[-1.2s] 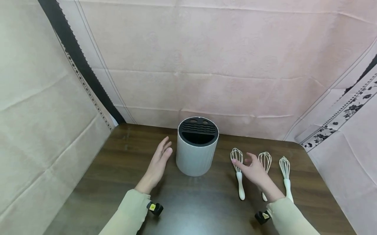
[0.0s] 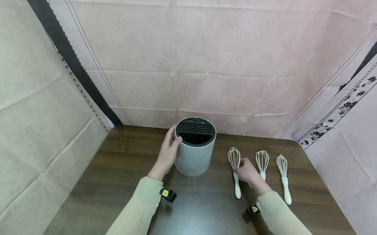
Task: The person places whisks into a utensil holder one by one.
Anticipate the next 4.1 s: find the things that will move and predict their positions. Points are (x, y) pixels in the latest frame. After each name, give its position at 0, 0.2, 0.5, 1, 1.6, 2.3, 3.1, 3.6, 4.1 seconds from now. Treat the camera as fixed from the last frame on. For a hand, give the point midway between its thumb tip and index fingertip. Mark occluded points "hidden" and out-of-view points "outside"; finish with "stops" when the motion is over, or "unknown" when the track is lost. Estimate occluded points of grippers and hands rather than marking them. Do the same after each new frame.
white whisk: (236, 172) (236, 172) (236, 173) (236, 172) (236, 172) (237, 172) (250, 139) (251, 129) (236, 125)
right hand: (236, 165) (236, 165) (236, 165) (236, 166) (235, 167) (235, 165) (253, 135) (255, 125) (240, 122)

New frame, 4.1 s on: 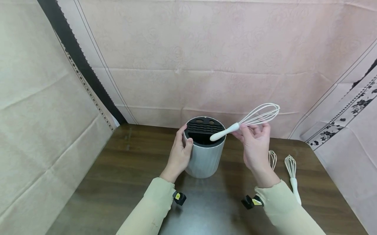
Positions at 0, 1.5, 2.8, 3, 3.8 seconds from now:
white whisk: (243, 123) (214, 132) (206, 139) stops
right hand: (247, 120) (224, 124) (237, 133) (246, 138) (270, 153)

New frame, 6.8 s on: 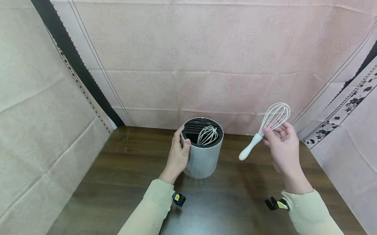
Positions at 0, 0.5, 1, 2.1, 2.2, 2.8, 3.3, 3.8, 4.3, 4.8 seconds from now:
white whisk: (263, 132) (264, 116) (242, 106) (199, 124) (199, 124) (196, 129) (197, 133) stops
right hand: (269, 123) (274, 110) (253, 103) (203, 115) (202, 115) (199, 116) (196, 118) (191, 123) (214, 122) (237, 135)

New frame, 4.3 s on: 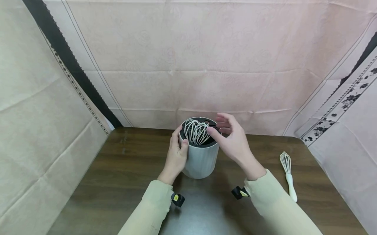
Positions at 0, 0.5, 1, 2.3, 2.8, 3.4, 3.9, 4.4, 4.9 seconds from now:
white whisk: (289, 176) (289, 176) (289, 176) (289, 176) (282, 175) (276, 173) (265, 161) (259, 153) (255, 142)
right hand: (211, 121) (235, 134) (262, 145) (287, 158) (284, 162) (279, 164) (270, 148) (264, 140) (263, 133)

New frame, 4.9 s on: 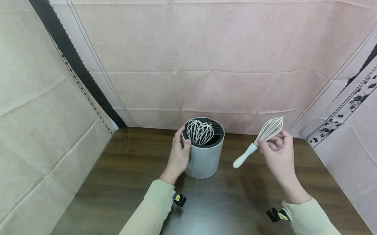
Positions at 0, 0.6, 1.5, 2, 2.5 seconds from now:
white whisk: (257, 143) (262, 132) (242, 131) (231, 133) (226, 132)
right hand: (267, 134) (274, 128) (251, 126) (239, 128) (231, 128)

